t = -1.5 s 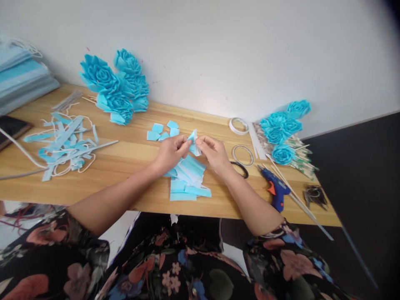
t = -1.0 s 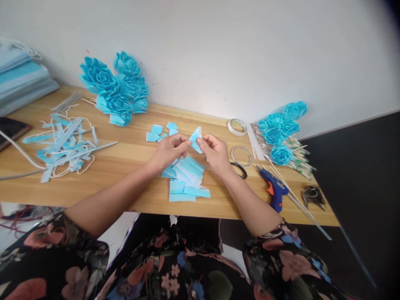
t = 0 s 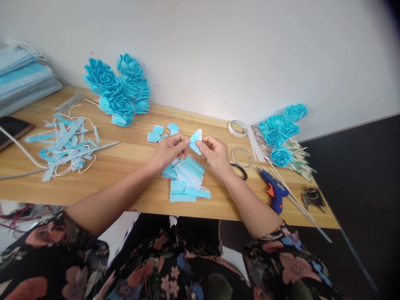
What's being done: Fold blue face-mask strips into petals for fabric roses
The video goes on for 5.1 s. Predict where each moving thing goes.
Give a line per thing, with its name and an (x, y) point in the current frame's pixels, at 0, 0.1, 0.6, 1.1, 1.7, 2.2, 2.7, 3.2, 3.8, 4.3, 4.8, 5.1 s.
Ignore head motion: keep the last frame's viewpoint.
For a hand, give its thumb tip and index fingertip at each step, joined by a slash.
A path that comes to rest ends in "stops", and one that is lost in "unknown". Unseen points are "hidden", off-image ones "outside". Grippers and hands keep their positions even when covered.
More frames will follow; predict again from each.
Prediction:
right hand: (196, 141)/(198, 147) (195, 142)/(198, 148) (195, 143)/(197, 150) (199, 140)/(198, 135) (202, 138)/(201, 137) (196, 143)/(198, 146) (198, 142)/(198, 143) (193, 146)/(192, 137) (198, 143)/(197, 139) (197, 143)/(196, 140) (194, 146)/(193, 139) (200, 141)/(198, 132)

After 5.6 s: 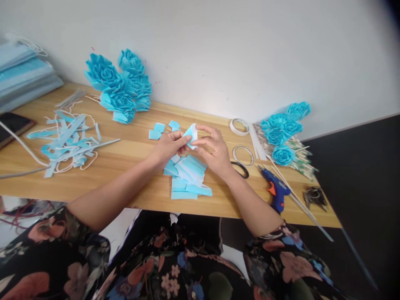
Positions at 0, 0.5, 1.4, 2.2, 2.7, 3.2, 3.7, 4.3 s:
small blue-and-white mask piece (petal): (191, 135) (193, 134) (192, 135) (193, 135) (194, 135) (195, 137) (197, 148) (194, 145)
left hand: (195, 137)/(187, 145) (195, 139)/(189, 145) (195, 137)/(188, 144) (197, 139)/(188, 145) (197, 140)/(191, 147) (196, 142)/(191, 148) (199, 150)/(192, 155) (198, 145)/(192, 149)
right hand: (194, 146)/(191, 146) (195, 143)/(198, 143) (193, 147)/(191, 149) (195, 143)/(198, 142) (195, 143)/(196, 131) (200, 139)/(197, 132) (197, 143)/(196, 142) (204, 143)/(190, 141)

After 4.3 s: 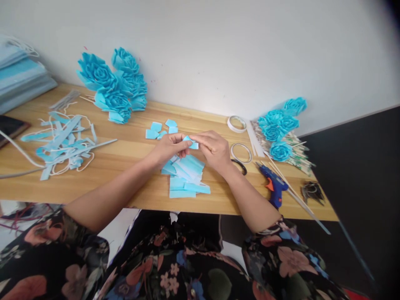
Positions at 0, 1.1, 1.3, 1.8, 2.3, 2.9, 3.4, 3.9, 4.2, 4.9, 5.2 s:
small blue-and-white mask piece (petal): (191, 143) (191, 141) (191, 142) (190, 139) (191, 141) (189, 137) (190, 138) (190, 140) (187, 136) stops
left hand: (195, 143)/(189, 148) (194, 141)/(187, 147) (194, 142)/(188, 148) (193, 139)/(186, 145) (194, 141)/(187, 148) (192, 138)/(186, 144) (194, 137)/(188, 146) (194, 141)/(188, 144) (190, 137)/(184, 141) (185, 135)/(183, 140) (184, 135)/(182, 140)
right hand: (200, 141)/(187, 139) (198, 135)/(197, 145) (196, 137)/(196, 144) (197, 136)/(198, 142) (197, 137)/(198, 142) (192, 142)/(190, 135) (195, 139)/(194, 141) (194, 140)/(195, 144) (209, 129)/(208, 132) (212, 160)/(208, 157) (211, 157)/(208, 157)

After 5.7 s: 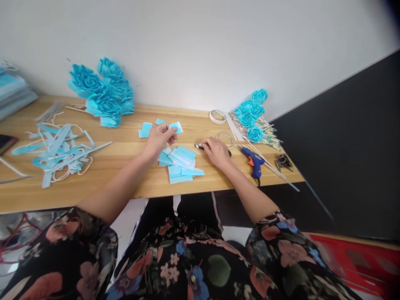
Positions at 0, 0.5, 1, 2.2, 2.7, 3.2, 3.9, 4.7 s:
right hand: (204, 144)/(202, 146) (191, 124)/(185, 123) (187, 131)/(181, 129) (185, 131)/(179, 131) (185, 132)/(179, 133) (182, 135)/(174, 128) (184, 131)/(179, 121) (186, 127)/(182, 120)

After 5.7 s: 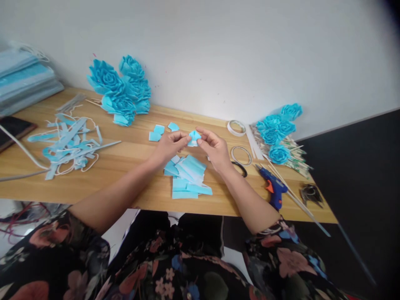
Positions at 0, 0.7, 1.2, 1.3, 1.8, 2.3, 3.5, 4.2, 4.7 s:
left hand: (193, 138)/(188, 145) (194, 139)/(188, 145) (193, 141)/(187, 145) (192, 139)/(186, 144) (192, 139)/(187, 145) (195, 147)/(191, 150) (189, 138)/(185, 142) (193, 138)/(188, 146) (193, 139)/(189, 148)
right hand: (197, 141)/(196, 130) (196, 142)/(194, 129) (196, 143)/(193, 129) (196, 142)/(194, 129) (198, 140)/(196, 128) (196, 140)/(195, 130) (214, 137)/(210, 136) (213, 157)/(211, 158) (211, 136)/(205, 136)

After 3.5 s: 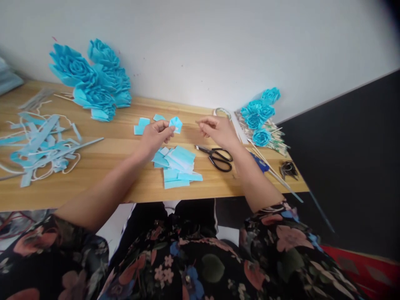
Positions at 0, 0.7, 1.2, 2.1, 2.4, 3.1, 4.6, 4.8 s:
small blue-and-white mask piece (petal): (176, 125) (179, 127) (180, 129) (181, 131) (181, 132) (181, 130) (185, 134) (187, 139)
left hand: (176, 128)/(172, 133) (179, 128)/(174, 137) (179, 129)/(176, 138) (181, 131)/(178, 139) (182, 132)/(177, 140) (181, 130)/(176, 140) (183, 136)/(179, 141) (185, 140)/(181, 144)
right hand: (200, 125)/(197, 125) (201, 145)/(200, 147) (196, 124)/(191, 125) (190, 131)/(184, 131) (188, 132)/(183, 132) (191, 129)/(187, 115) (187, 130)/(185, 120) (187, 130)/(184, 121)

